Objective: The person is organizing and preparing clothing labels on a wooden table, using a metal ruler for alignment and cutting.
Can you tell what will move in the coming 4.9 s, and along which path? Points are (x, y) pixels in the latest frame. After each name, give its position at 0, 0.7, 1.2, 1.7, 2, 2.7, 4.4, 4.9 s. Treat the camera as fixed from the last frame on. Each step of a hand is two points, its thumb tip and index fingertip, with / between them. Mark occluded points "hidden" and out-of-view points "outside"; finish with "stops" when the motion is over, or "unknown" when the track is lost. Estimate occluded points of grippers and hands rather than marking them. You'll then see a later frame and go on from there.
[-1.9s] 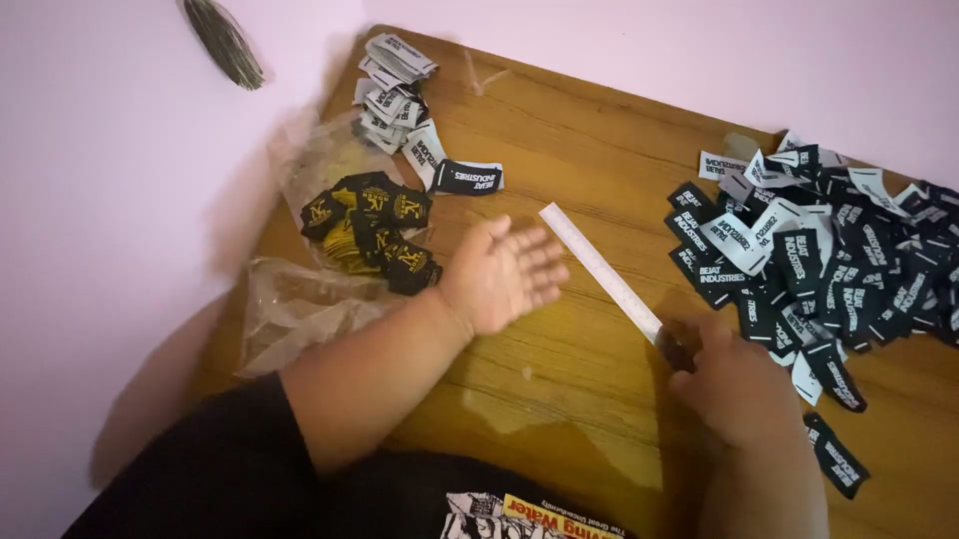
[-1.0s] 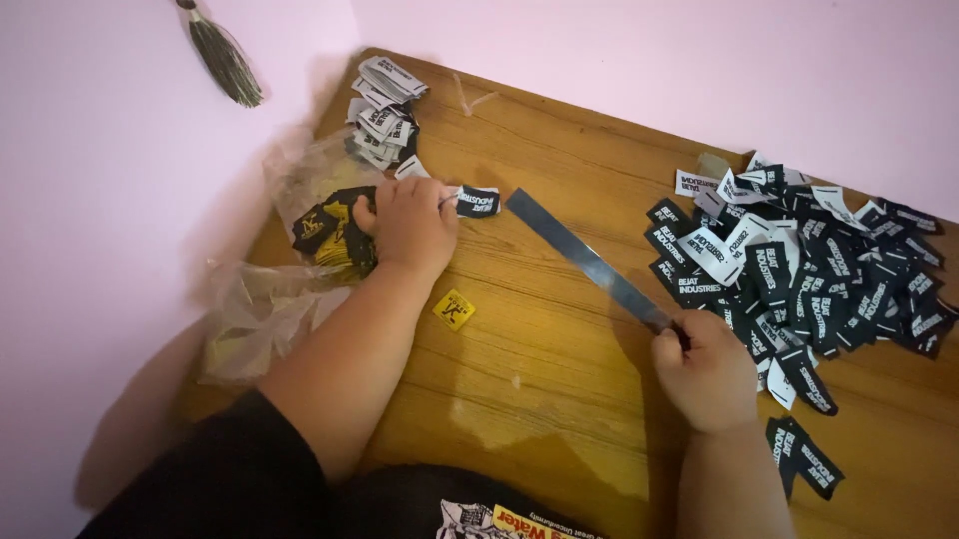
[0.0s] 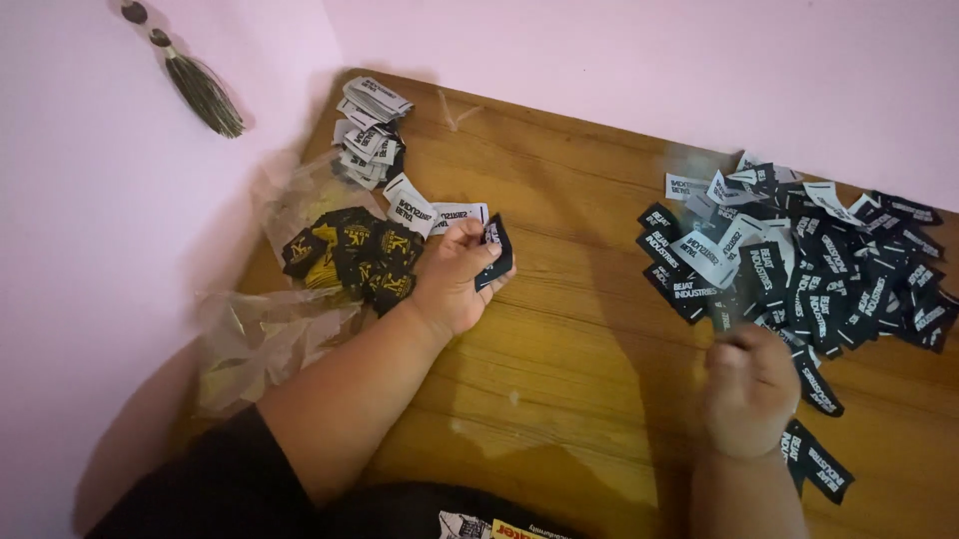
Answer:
metal ruler: (716, 277) (612, 312) (658, 298) (717, 314) (717, 437) (728, 393) (662, 349) (656, 347)
black Bejat Industries label: (493, 250) (519, 273) (521, 288) (521, 304) (557, 354) (573, 349) (544, 323) (545, 326)
left hand: (495, 250)/(476, 233) (514, 259)/(514, 248) (523, 269)/(522, 263) (520, 274)/(515, 278) (572, 343)/(568, 333) (567, 338)/(570, 328) (545, 298)/(538, 298) (546, 301)/(538, 301)
right hand: (729, 346)/(720, 345) (646, 340)/(681, 353) (686, 305)/(776, 303) (578, 397)/(590, 366) (582, 363)/(562, 349) (609, 337)/(581, 369) unknown

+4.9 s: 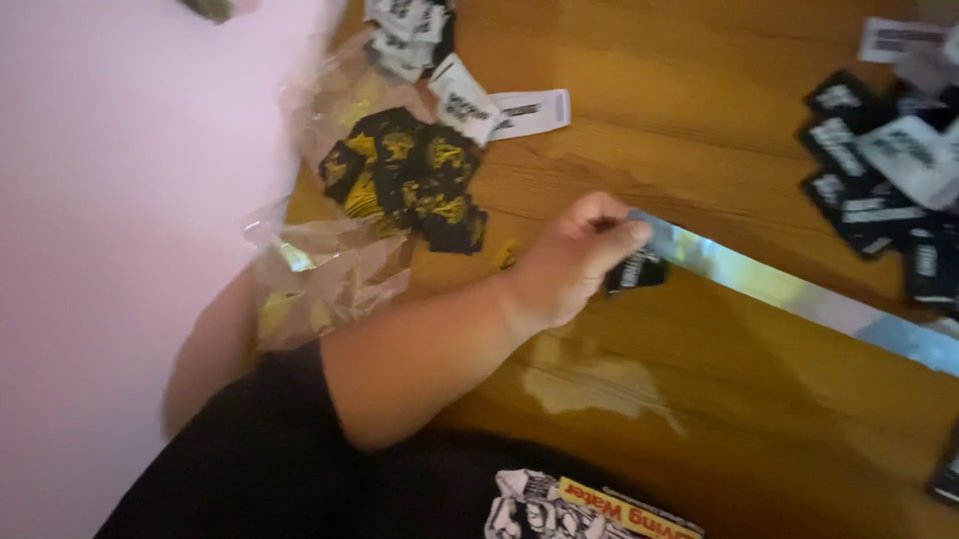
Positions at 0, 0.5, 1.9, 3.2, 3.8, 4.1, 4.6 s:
metal ruler: (809, 302) (898, 329) (907, 342) (899, 338) (910, 402) (866, 355) (905, 372)
black Bejat Industries label: (637, 265) (649, 264) (671, 295) (669, 294) (693, 299) (680, 295) (691, 302)
left hand: (641, 231)/(629, 228) (651, 244)/(648, 233) (668, 277)/(669, 267) (665, 273)/(666, 264) (657, 286)/(658, 270) (650, 300)/(666, 267) (659, 288)/(679, 270)
right hand: outside/(768, 474) (701, 297)/(694, 283) (722, 294)/(712, 316) (718, 298)/(714, 318) (744, 306)/(729, 255) (715, 317)/(692, 246) (733, 320)/(714, 248)

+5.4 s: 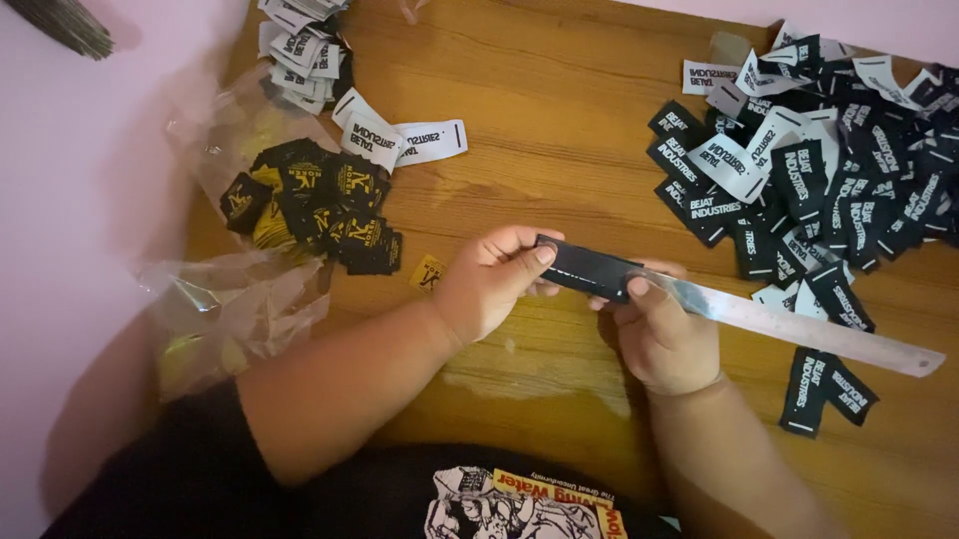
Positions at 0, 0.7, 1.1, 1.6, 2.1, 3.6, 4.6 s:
black Bejat Industries label: (589, 271) (591, 269) (592, 269) (592, 266) (592, 268) (591, 267) (558, 291)
left hand: (549, 253)/(560, 240) (550, 254)/(552, 237) (552, 256)/(552, 240) (552, 256)/(552, 239) (549, 253)/(549, 239) (549, 250)/(547, 237) (563, 285)/(566, 267)
right hand: (625, 281)/(622, 280) (641, 285)/(643, 276) (638, 275)/(635, 270) (636, 276)/(628, 272) (646, 283)/(631, 268) (654, 284)/(626, 267) (615, 308)/(611, 257)

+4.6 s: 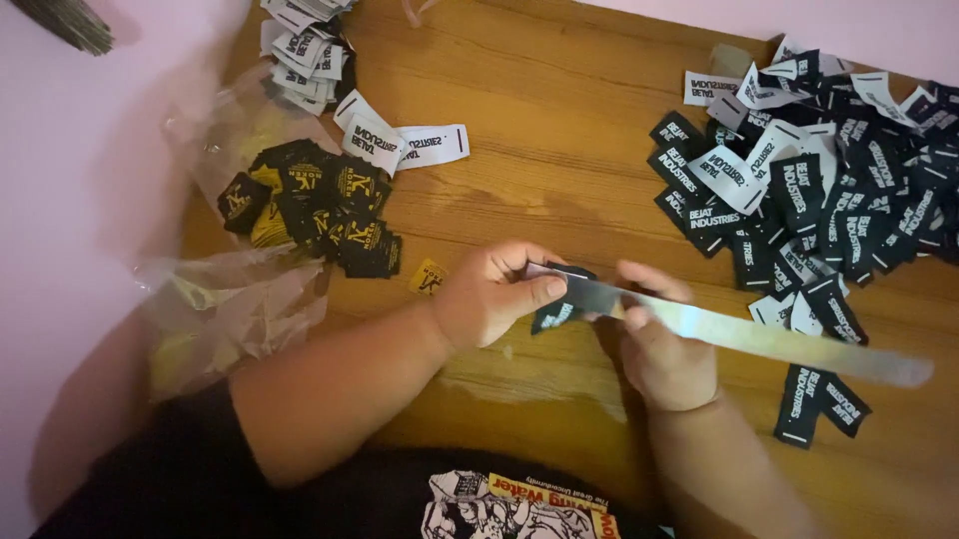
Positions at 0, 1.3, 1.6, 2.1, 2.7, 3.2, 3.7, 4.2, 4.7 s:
metal ruler: (727, 331) (745, 341) (748, 342) (749, 340) (747, 339) (749, 337) (749, 336) (719, 342) (733, 330)
left hand: (566, 293)/(568, 274) (561, 288)/(567, 276) (561, 289)/(567, 276) (564, 287)/(572, 275) (565, 288)/(575, 278) (566, 288)/(574, 273) (562, 297)/(573, 280) (564, 298)/(552, 285) (560, 290)/(544, 279)
right hand: (618, 316)/(614, 265) (599, 300)/(594, 306) (603, 301)/(601, 312) (598, 303)/(593, 307) (598, 302)/(600, 303) (600, 297)/(606, 314) (596, 298)/(598, 314) (583, 311)/(578, 264) (599, 295)/(599, 289)

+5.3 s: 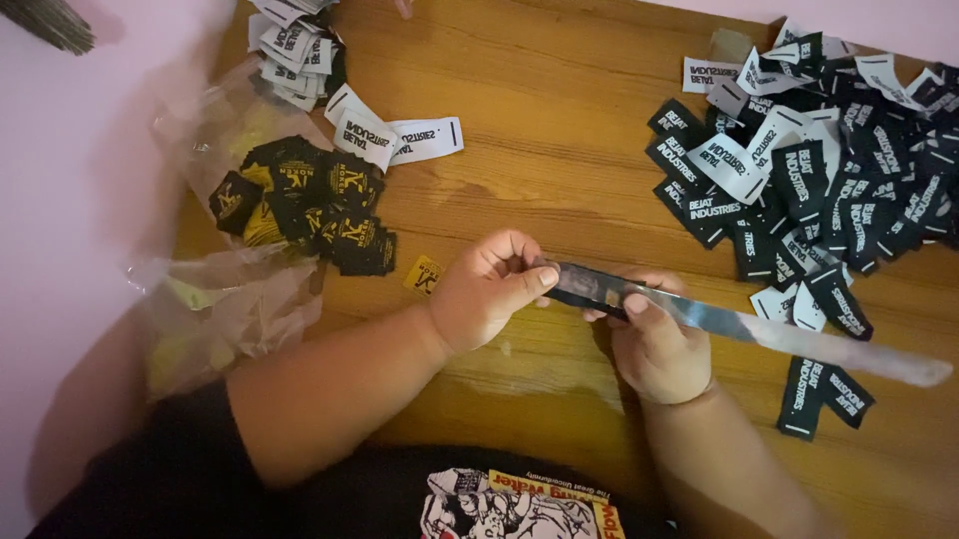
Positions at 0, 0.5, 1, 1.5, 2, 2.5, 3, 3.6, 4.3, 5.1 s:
metal ruler: (740, 326) (730, 318) (731, 320) (730, 316) (746, 312) (761, 291) (759, 305) (746, 311) (668, 299) (639, 306)
black Bejat Industries label: (584, 292) (581, 284) (582, 285) (582, 281) (586, 280) (621, 336) (584, 300) (557, 291) (555, 302) (705, 221)
left hand: (553, 275)/(541, 268) (549, 268)/(537, 261) (546, 268)/(535, 261) (546, 263)/(533, 259) (546, 262)/(531, 257) (559, 323)/(582, 288) (557, 293)/(562, 285) (552, 277)/(542, 254) (523, 266)/(518, 253) (538, 256)/(524, 250)
right hand: (624, 295)/(619, 282) (628, 294)/(620, 285) (631, 287)/(611, 297) (630, 298)/(618, 293) (636, 293)/(632, 273) (631, 315)/(619, 292) (649, 300)/(653, 272) (656, 286)/(653, 269) (685, 295)/(567, 302) (739, 242)/(709, 249)

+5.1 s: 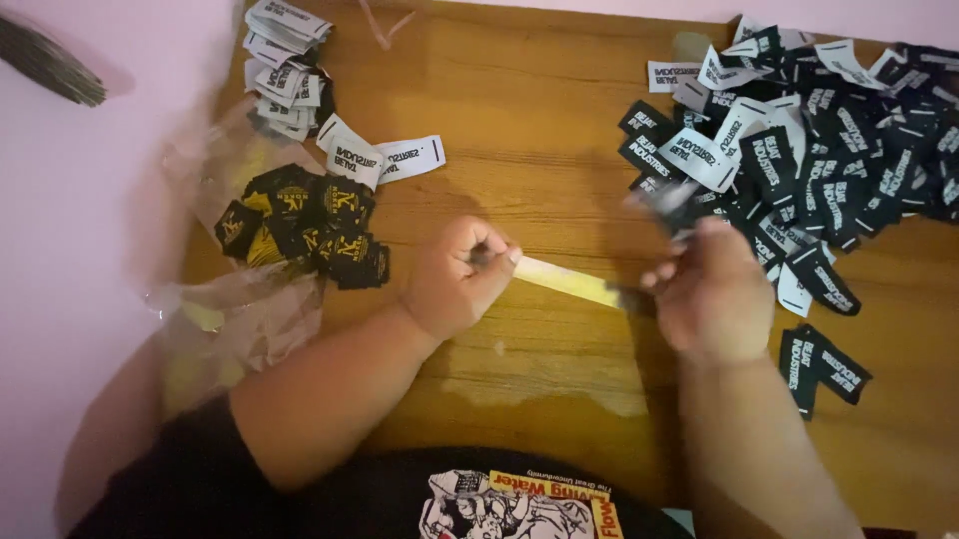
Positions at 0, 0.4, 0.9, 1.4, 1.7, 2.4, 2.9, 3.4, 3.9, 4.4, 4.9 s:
metal ruler: (614, 295) (588, 298) (574, 296) (577, 299) (584, 303) (601, 300) (601, 297) (588, 289) (611, 256) (627, 226) (642, 226)
black Bejat Industries label: hidden hidden hidden hidden hidden (360, 150) (449, 207) (444, 186) (458, 185) (496, 224) (513, 238)
left hand: (515, 255)/(502, 251) (476, 233)/(487, 230) (420, 224)/(399, 201) (394, 230)/(382, 199) (369, 194)/(352, 189) (359, 184)/(350, 166) (434, 178)/(439, 189) (414, 155)/(435, 158) (446, 156)/(455, 150) (484, 189)/(514, 193) (509, 208)/(520, 207)
right hand: (703, 226)/(677, 236) (615, 285)/(620, 250) (619, 322)/(611, 267) (622, 327)/(615, 282) (647, 344)/(639, 293) (651, 344)/(644, 302) (654, 333)/(636, 298) (642, 330)/(636, 290) (664, 286)/(648, 268) (654, 230)/(666, 253) (608, 238)/(663, 218)

